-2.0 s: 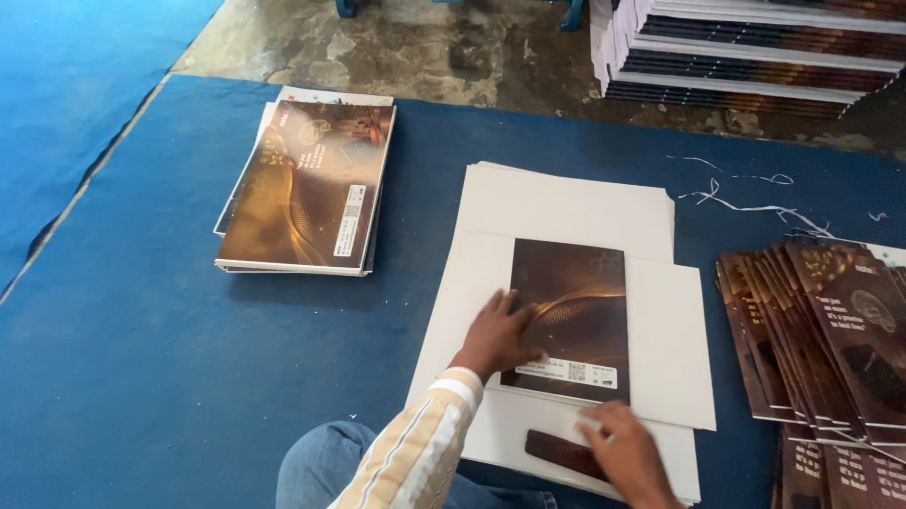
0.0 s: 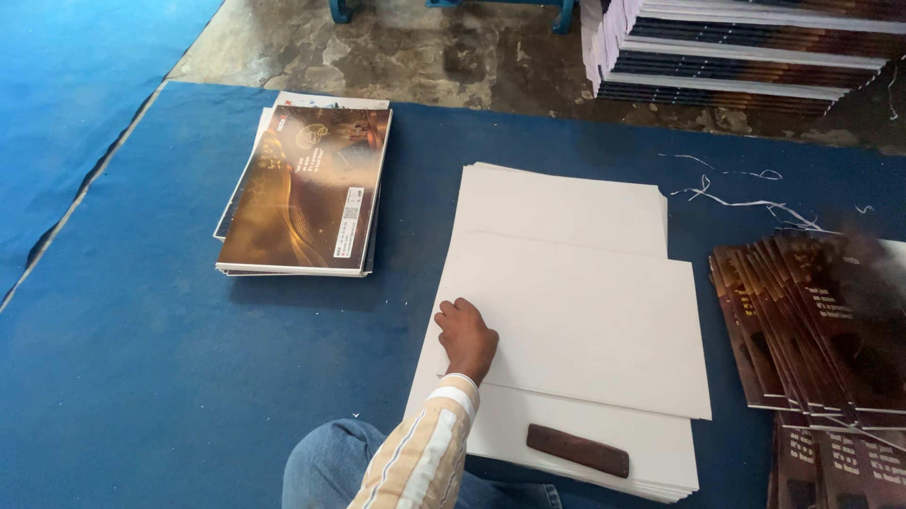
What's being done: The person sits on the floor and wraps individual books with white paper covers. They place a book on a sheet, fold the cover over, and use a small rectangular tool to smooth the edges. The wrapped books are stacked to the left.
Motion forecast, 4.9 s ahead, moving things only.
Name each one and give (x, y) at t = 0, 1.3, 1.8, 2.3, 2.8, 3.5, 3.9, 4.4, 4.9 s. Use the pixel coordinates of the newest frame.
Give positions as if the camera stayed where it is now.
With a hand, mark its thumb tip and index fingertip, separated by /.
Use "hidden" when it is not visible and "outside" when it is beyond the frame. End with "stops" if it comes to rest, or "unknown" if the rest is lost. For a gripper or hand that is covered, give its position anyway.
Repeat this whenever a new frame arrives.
brown printed book cover: (866, 322) (839, 315) stops
brown printed book cover: (580, 322) (581, 320) (582, 319) (597, 330) (614, 322) (593, 313) (583, 309) (571, 306) (558, 318)
left hand: (478, 333)/(465, 315) (488, 333)/(460, 305) (467, 319)/(441, 308) (478, 318)/(469, 320) (489, 318)/(482, 316) (489, 322)/(483, 318) (479, 321)/(481, 319) (477, 318)/(479, 320) (491, 316)/(483, 324)
right hand: (866, 386)/(893, 356) (669, 383)/(710, 382) (700, 374)/(704, 372) (718, 379)/(729, 363) (730, 342)/(739, 333) (628, 322)/(617, 295) (585, 329)/(623, 275) (589, 316)/(597, 276) (563, 327)/(582, 285)

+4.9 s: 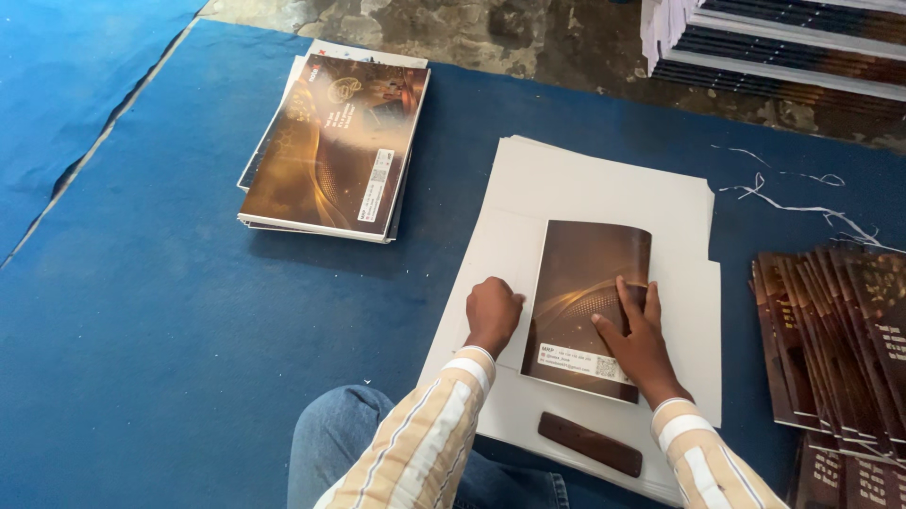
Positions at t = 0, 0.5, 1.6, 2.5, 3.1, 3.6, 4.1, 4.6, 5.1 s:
dark wooden smoothing block: (590, 444) (590, 444) (590, 444) (590, 444) (590, 444) (586, 437) (607, 368) (611, 372) (623, 340)
left hand: (518, 298)/(508, 305) (519, 307)/(509, 298) (507, 298)/(511, 294) (533, 299)/(534, 294) (546, 313)/(548, 296) (557, 310)/(580, 281) (559, 317)/(581, 283) stops
right hand: (593, 318)/(618, 277) (579, 315)/(605, 277) (569, 311)/(595, 276) (568, 311)/(593, 277) (603, 334)/(609, 315) (594, 453)/(593, 425) (624, 386)/(608, 349) (619, 385)/(610, 358) (635, 354)/(631, 327)

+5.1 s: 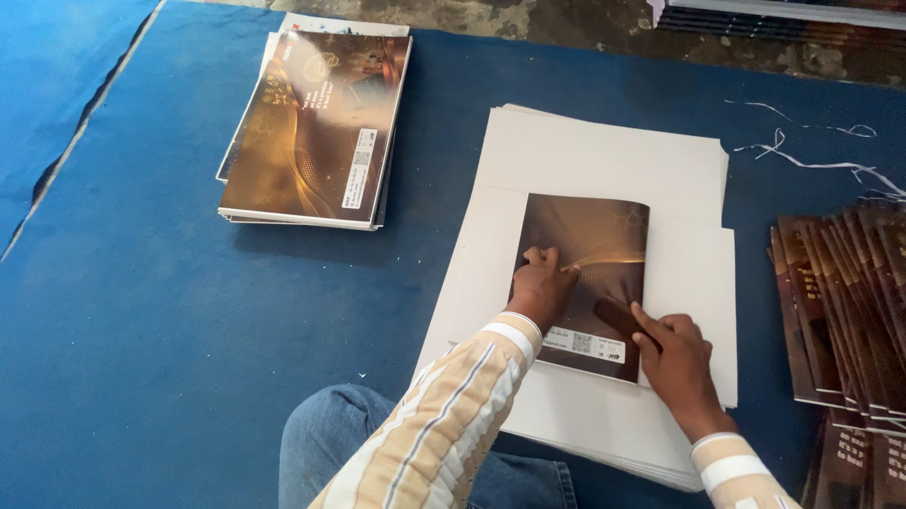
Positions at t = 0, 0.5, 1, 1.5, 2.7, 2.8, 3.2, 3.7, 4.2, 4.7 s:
dark wooden smoothing block: (624, 322) (634, 276) (644, 232) (647, 215) (637, 261) (635, 269) (623, 308) (611, 365) (587, 404) (602, 424)
left hand: (556, 302)/(576, 267) (558, 296)/(578, 267) (556, 296)/(579, 267) (553, 298)/(575, 266) (549, 291)/(554, 273) (548, 294)/(549, 277) (545, 290)/(544, 280) (543, 290)/(546, 280) (541, 310)/(544, 296) (522, 289)/(510, 268)
right hand: (636, 338)/(631, 309) (644, 288)/(642, 262) (649, 247)/(653, 224) (647, 227)/(654, 206) (642, 275)/(643, 249) (641, 283)/(642, 257) (632, 325)/(628, 298) (622, 385)/(616, 354) (591, 423)/(582, 388) (618, 366)/(637, 348)

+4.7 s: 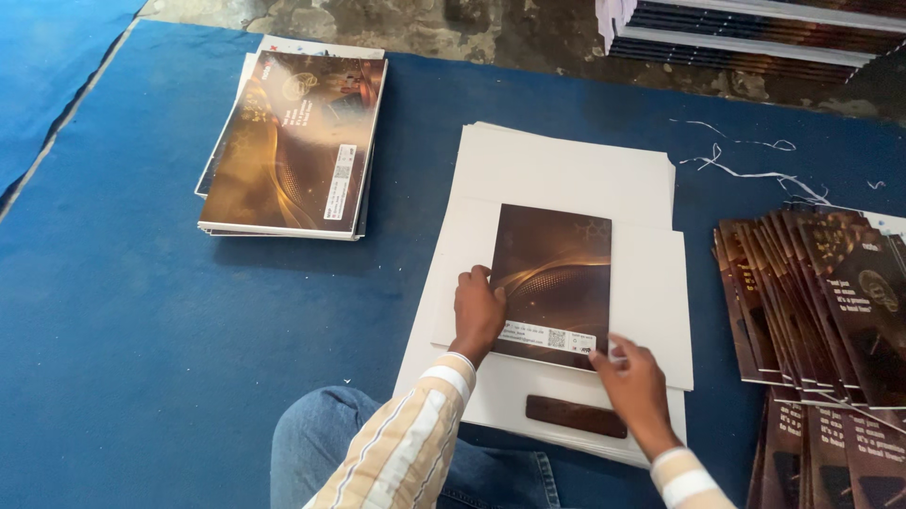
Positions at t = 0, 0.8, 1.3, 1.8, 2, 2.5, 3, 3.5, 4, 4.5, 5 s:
brown printed book cover: (551, 284) (597, 265) (852, 194) (863, 286) (858, 272) (855, 298) stops
brown printed book cover: (644, 304) (644, 304) (644, 304) (644, 304) (644, 304) (644, 304) (573, 293) (578, 305) (578, 302) (579, 299) (594, 294)
left hand: (500, 290)/(487, 271) (491, 289)/(485, 293) (490, 297)/(490, 294) (493, 298)/(491, 292) (494, 298)/(492, 290) (506, 318)/(498, 288) (475, 312)/(465, 288) (474, 326)/(457, 294) (463, 325)/(444, 297) (458, 316)/(440, 293) (463, 290)/(452, 284)
right hand: (589, 357)/(606, 340) (652, 315)/(665, 295) (867, 319)/outside (859, 353)/(889, 325) (849, 356)/(875, 325) (788, 362)/(803, 334) (666, 361)/(686, 354) (680, 367)/(702, 355) (692, 364)/(709, 351) (694, 349)/(707, 340) (707, 347)/(713, 336)

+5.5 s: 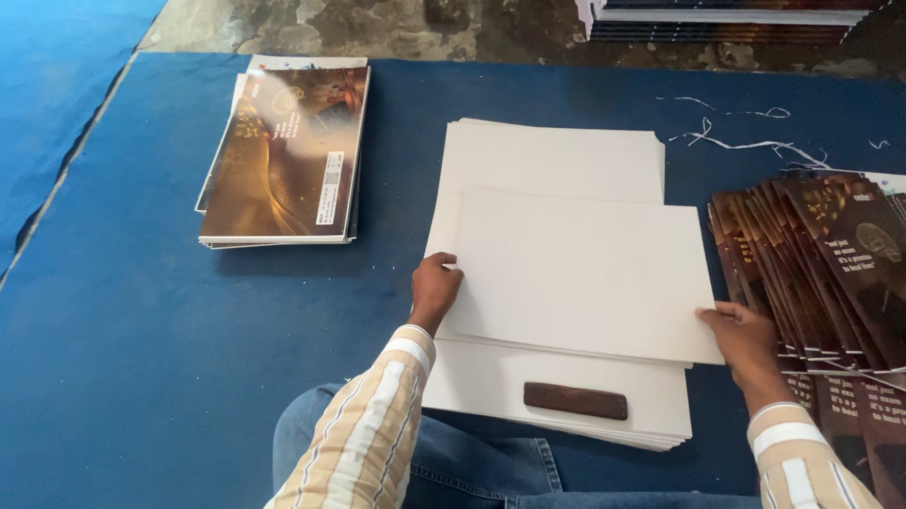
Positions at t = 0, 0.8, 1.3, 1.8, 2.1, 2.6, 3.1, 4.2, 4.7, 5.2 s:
brown printed book cover: (583, 273) (604, 274) (578, 268) (579, 262) (573, 258) (564, 258) (548, 260) (534, 269) stops
left hand: (455, 271)/(452, 260) (478, 272)/(474, 263) (475, 274)/(474, 269) (472, 274)/(469, 264) (474, 273)/(471, 264) (472, 274)/(469, 264) (469, 274)/(469, 269) (485, 278)/(471, 270) (477, 277)/(471, 267) (472, 276)/(472, 267)
right hand: (698, 315)/(709, 307) (729, 275)/(739, 270) (659, 244)/(658, 252) (600, 273)/(628, 226) (579, 279)/(610, 226) (564, 270)/(594, 229) (570, 270)/(583, 231) (539, 278)/(557, 237) (532, 280)/(551, 241) (531, 281)/(550, 241)

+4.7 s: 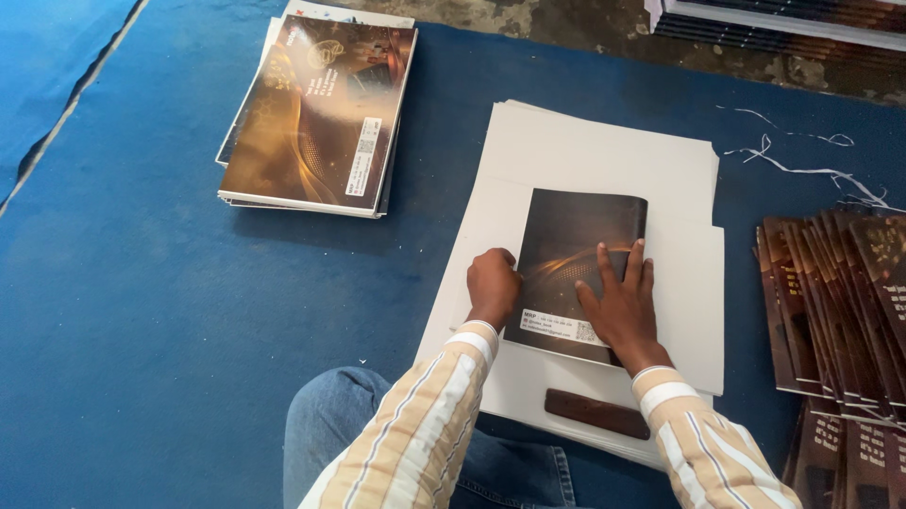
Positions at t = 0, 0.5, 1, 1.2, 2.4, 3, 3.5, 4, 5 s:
dark wooden smoothing block: (596, 413) (596, 413) (596, 413) (596, 413) (596, 413) (593, 402) (616, 345) (635, 327) (654, 252)
left hand: (517, 274)/(511, 263) (511, 273)/(512, 263) (524, 268)/(530, 258) (525, 272)/(526, 270) (554, 285)/(570, 261) (556, 275)/(572, 259) (556, 278)/(572, 259) (565, 270)/(577, 259) (559, 278)/(579, 253)
right hand: (576, 286)/(601, 247) (573, 286)/(599, 247) (574, 289)/(597, 252) (574, 289)/(597, 252) (627, 353)/(629, 347) (604, 410)/(599, 395) (623, 358)/(612, 324) (636, 340)/(638, 311) (650, 265)/(660, 241)

